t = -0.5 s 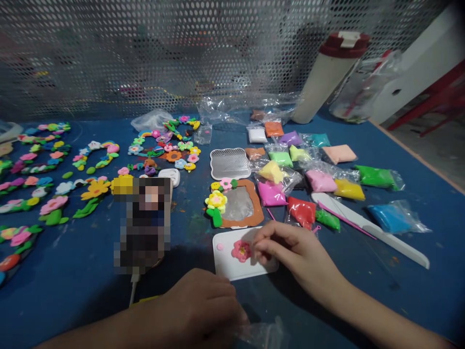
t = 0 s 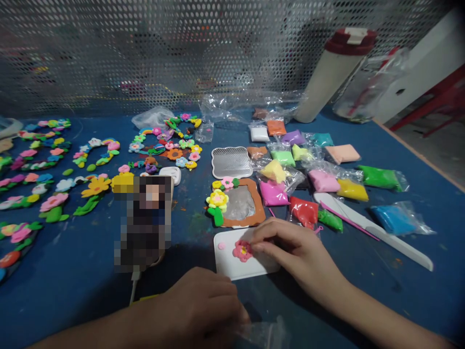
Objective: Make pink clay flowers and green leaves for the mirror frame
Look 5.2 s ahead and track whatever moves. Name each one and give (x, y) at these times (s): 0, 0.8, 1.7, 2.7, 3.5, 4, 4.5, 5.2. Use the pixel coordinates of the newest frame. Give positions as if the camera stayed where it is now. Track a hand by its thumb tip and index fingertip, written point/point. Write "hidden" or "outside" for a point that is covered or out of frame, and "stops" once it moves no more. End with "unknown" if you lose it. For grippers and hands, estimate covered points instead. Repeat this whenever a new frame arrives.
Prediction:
clear bag with a small lump of peach clay: (262, 334) (262, 333) (262, 332) (261, 329) (255, 300) (231, 317) (223, 308) (228, 320)
left hand: (232, 321)/(240, 334) (230, 324)/(240, 334) (230, 324)/(240, 331) (232, 321)/(241, 330) (231, 300)/(253, 302) (230, 296)/(219, 313) (223, 274)/(219, 295) (224, 294)/(244, 302)
right hand: (254, 244)/(251, 249) (247, 252)/(237, 252) (261, 266)/(243, 254) (262, 249)/(253, 248) (361, 223)/(362, 222) (366, 232)/(371, 242) unknown

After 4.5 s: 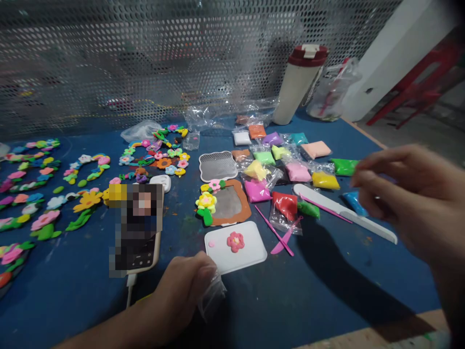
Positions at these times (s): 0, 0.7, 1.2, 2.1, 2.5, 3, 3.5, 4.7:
clear bag with a small lump of peach clay: (211, 295) (215, 303) (218, 301) (228, 290) stops
long thin metal needle: hidden (288, 182) (277, 198) (269, 220) stops
left hand: (210, 265)/(208, 285) (211, 281)/(228, 286) (214, 284)/(228, 287) (216, 285)/(231, 286) (216, 283)/(232, 283) stops

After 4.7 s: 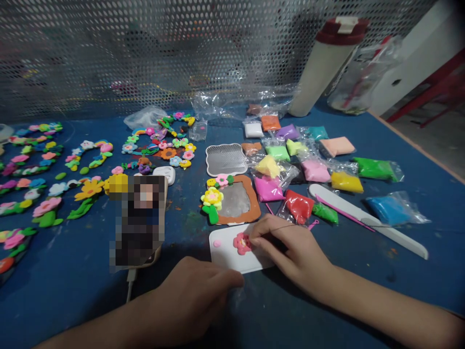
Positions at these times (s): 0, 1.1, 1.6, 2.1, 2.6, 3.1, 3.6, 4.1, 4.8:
long thin metal needle: (289, 227) (290, 231) (290, 229) (289, 228) (289, 233) (291, 240) (289, 235) (288, 230) (287, 228)
left hand: (220, 289)/(241, 292) (218, 287)/(242, 290) (219, 287)/(242, 290) (217, 286)/(241, 289) (219, 286)/(243, 288) (219, 273)/(241, 253) stops
right hand: (257, 237)/(254, 246) (255, 242)/(249, 246) (255, 240)/(250, 246) (257, 240)/(252, 247) (257, 244)/(250, 248) (257, 247)/(252, 253) (255, 244)/(252, 253) stops

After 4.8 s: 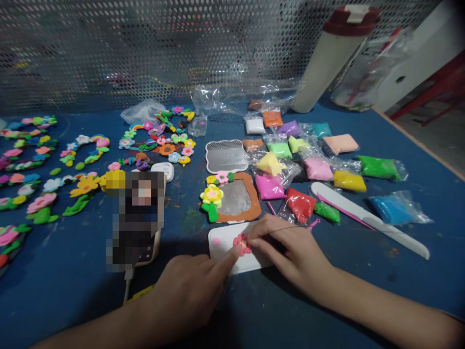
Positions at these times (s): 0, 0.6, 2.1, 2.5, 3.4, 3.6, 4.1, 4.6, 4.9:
pink clay flower: (242, 244) (242, 244) (242, 244) (242, 244) (242, 244) (242, 244) (243, 248) (244, 168) (242, 171)
long thin metal needle: (289, 228) (289, 227) (289, 228) (291, 225) (285, 253) stops
left hand: (215, 271)/(240, 253) (214, 271)/(239, 254) (216, 271)/(240, 256) (216, 273)/(239, 256) (228, 305)/(227, 298) (225, 305)/(225, 301) (222, 300)/(231, 296) (226, 297)/(234, 296) (228, 294)/(234, 293)
right hand: (255, 241)/(250, 245) (258, 240)/(254, 249) (255, 243)/(248, 250) (257, 240)/(253, 249) (285, 232)/(268, 232) (253, 266)/(240, 238) (248, 251)/(238, 246) (245, 170)/(242, 166) (245, 174)/(238, 170)

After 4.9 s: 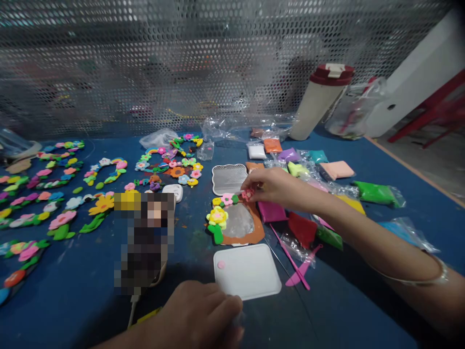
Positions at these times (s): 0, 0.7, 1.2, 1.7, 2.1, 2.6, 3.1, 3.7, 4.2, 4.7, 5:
clear bag with a small lump of peach clay: (238, 319) (238, 320) (239, 319) (237, 318) (232, 306) (226, 290) (219, 271) (264, 278) (261, 283) (273, 290) (272, 308)
right hand: (249, 198)/(243, 195) (246, 199)/(239, 197) (245, 200)/(240, 198) (254, 189)/(247, 188) (244, 206)/(242, 198) (245, 205)/(244, 199) (231, 265)/(242, 260) (260, 261)/(264, 255) (264, 249)/(274, 264) (268, 257)/(275, 271) (272, 266)/(281, 287)

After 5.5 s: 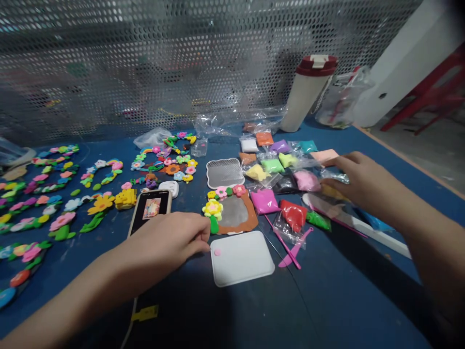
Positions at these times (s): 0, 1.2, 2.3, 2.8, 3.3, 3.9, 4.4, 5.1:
small clear bag of green clay: (319, 221) (322, 187) (234, 239) (265, 256) (256, 259) (255, 228) (252, 223) (249, 236)
left hand: (206, 240)/(198, 250) (216, 254)/(202, 262) (261, 306)/(242, 298) (272, 265)/(269, 298) (248, 245)/(234, 294) (234, 222)/(224, 241) (239, 228)/(239, 228) (241, 237)/(245, 244)

